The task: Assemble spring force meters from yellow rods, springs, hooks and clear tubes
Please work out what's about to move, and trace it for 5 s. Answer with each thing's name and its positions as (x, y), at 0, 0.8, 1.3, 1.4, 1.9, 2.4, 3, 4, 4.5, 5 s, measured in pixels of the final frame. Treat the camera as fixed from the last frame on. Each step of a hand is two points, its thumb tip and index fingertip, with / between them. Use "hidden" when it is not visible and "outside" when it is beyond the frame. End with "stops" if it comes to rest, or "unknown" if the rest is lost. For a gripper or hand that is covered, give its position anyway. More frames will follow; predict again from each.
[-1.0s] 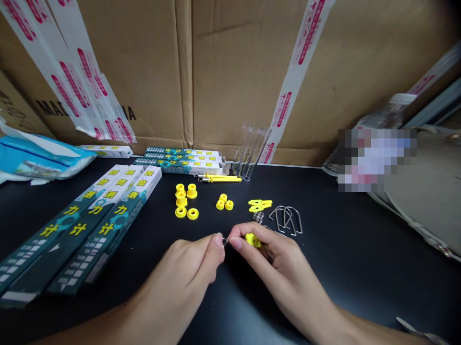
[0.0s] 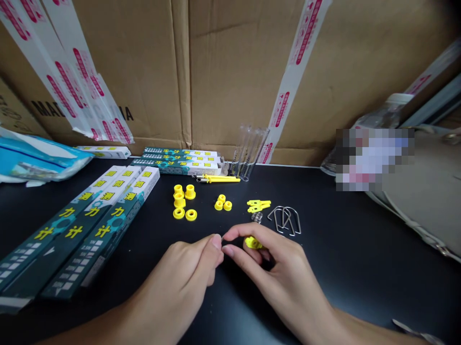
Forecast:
yellow rod with spring and hook: hidden (202, 275) (218, 262) (219, 263) (209, 260) (218, 253) (212, 248) (188, 247) (190, 254) (191, 257)
flat yellow plastic hanger piece: (254, 242) (251, 245) (250, 244) (250, 243) (254, 241) (257, 240) (263, 239) (261, 247) (252, 248) (248, 252)
left hand: (221, 242)/(213, 279) (224, 233)/(207, 279) (226, 238)/(208, 285) (228, 237)/(209, 282) (235, 253)/(214, 290) (221, 248)/(225, 263) (220, 247)/(230, 242) (207, 242)/(215, 245) (214, 243)/(218, 247) (217, 247)/(220, 255)
right hand: (226, 246)/(223, 242) (222, 247)/(216, 258) (223, 252)/(222, 265) (225, 249)/(224, 264) (228, 242)/(231, 264) (230, 240)/(232, 258) (232, 239)/(229, 249) (231, 248)/(219, 244) (229, 246)/(226, 243) (227, 254)/(225, 252)

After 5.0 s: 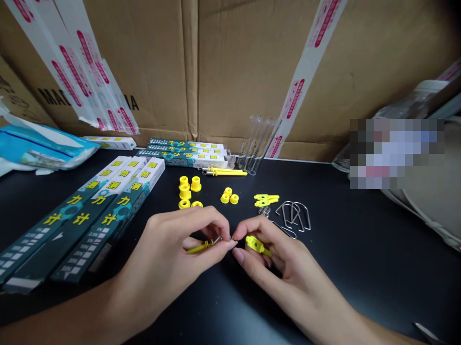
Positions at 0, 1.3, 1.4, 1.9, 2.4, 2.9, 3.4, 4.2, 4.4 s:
yellow rod with spring and hook: (197, 248) (206, 243) (207, 241) (206, 239) (207, 244) (207, 250) (213, 248) (194, 242) (193, 243)
flat yellow plastic hanger piece: (256, 245) (243, 235) (243, 235) (242, 238) (245, 238) (262, 242) (260, 238) stops
left hand: (224, 239)/(227, 246) (236, 243)/(223, 215) (236, 245)/(227, 222) (230, 239)/(227, 240) (242, 244)/(223, 230) (241, 250)/(240, 230) (231, 244)/(235, 251) (235, 244)/(232, 248) (237, 246)/(230, 252)
right hand: (235, 246)/(232, 244) (242, 243)/(231, 234) (242, 243)/(231, 235) (242, 244)/(229, 237) (247, 243)/(226, 230) (244, 239)/(243, 257) (241, 236)/(245, 259) (234, 236)/(229, 246) (235, 235)/(229, 248)

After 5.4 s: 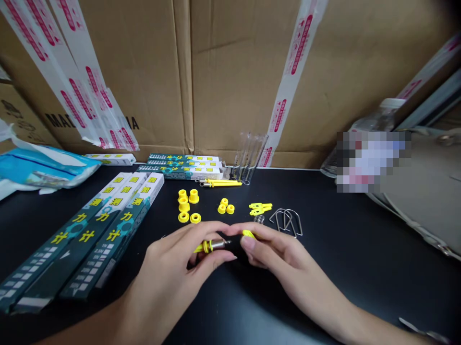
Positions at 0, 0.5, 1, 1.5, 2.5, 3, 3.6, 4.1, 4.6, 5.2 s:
yellow rod with spring and hook: (200, 248) (198, 245) (187, 246) (188, 248) (174, 234) (173, 236) (172, 239) (173, 233) (175, 231) (177, 232)
flat yellow plastic hanger piece: (249, 236) (255, 240) (254, 246) (247, 251) (248, 264) (243, 271) (238, 271) (253, 257) (242, 263) (242, 264)
left hand: (227, 248)/(229, 232) (220, 239)/(227, 238) (216, 247)/(224, 267) (214, 250)/(223, 275) (216, 261)/(224, 281) (217, 268)/(222, 291) (217, 266)/(222, 293) (217, 262)/(223, 287) (216, 270)/(220, 293) (215, 270)/(220, 293)
right hand: (238, 236)/(222, 235) (243, 242)/(233, 226) (244, 247)/(237, 243) (240, 253)/(236, 261) (249, 264)/(240, 268) (253, 276)/(239, 281) (249, 283)/(235, 278) (249, 259)/(242, 262) (233, 261)/(239, 280) (230, 263)/(236, 281)

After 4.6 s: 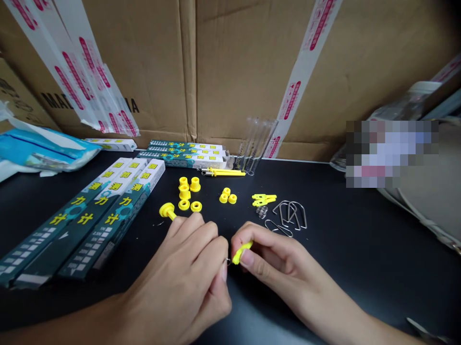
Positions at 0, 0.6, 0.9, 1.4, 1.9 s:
yellow rod with spring and hook: (174, 217) (176, 218) (174, 218) (172, 216) (186, 243)
flat yellow plastic hanger piece: (242, 252) (242, 253) (241, 253) (245, 252) (257, 244)
left hand: (215, 257)/(218, 280) (214, 257)/(218, 280) (213, 257)/(216, 282) (215, 253)/(217, 277) (219, 250)/(225, 253)
right hand: (233, 249)/(238, 269) (230, 251)/(236, 269) (230, 251)/(236, 269) (236, 250)/(233, 260) (254, 237)/(252, 242)

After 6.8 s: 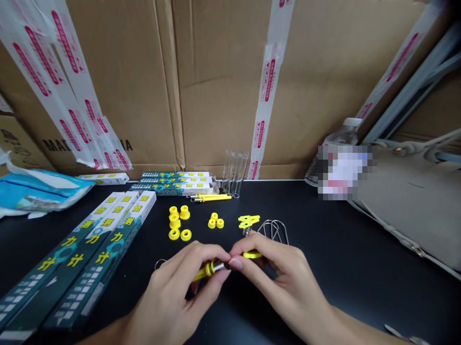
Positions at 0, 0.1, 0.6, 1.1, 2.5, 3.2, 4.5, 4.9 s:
yellow rod with spring and hook: (200, 274) (195, 274) (193, 276) (190, 265) (193, 275) (196, 258) (201, 254) (201, 256)
flat yellow plastic hanger piece: (251, 255) (251, 253) (250, 256) (251, 257) (245, 251) (237, 242) (229, 247) (229, 251)
left hand: (219, 266)/(228, 263) (218, 264)/(226, 257) (215, 257)/(224, 252) (211, 253)/(217, 246) (219, 261)/(222, 265) (218, 249)/(215, 248) (222, 249)/(214, 247) (226, 251)/(216, 247)
right hand: (231, 258)/(230, 266) (231, 255)/(228, 264) (231, 258)/(225, 255) (230, 259)/(219, 252) (227, 245)/(231, 269) (232, 242)/(223, 239) (230, 250)/(216, 242) (229, 254)/(216, 241)

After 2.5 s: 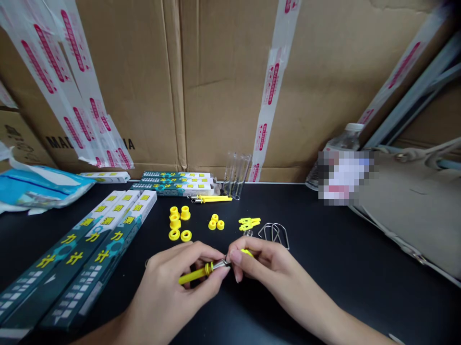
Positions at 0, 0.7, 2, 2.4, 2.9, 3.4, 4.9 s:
yellow rod with spring and hook: (193, 276) (197, 259) (202, 255) (202, 256) (203, 259) (197, 276) (192, 268)
flat yellow plastic hanger piece: (246, 253) (238, 243) (230, 249) (230, 253) (238, 253) (243, 259) (246, 248)
left hand: (219, 263)/(223, 266) (219, 250)/(216, 249) (223, 250)/(215, 249) (227, 252)/(217, 248) (226, 257)/(217, 256) (219, 264)/(224, 261) (217, 257)/(215, 260)
right hand: (229, 247)/(232, 271) (234, 244)/(224, 241) (232, 251)/(217, 243) (230, 255)/(217, 242) (237, 256)/(215, 250) (227, 258)/(225, 270) (235, 250)/(223, 243)

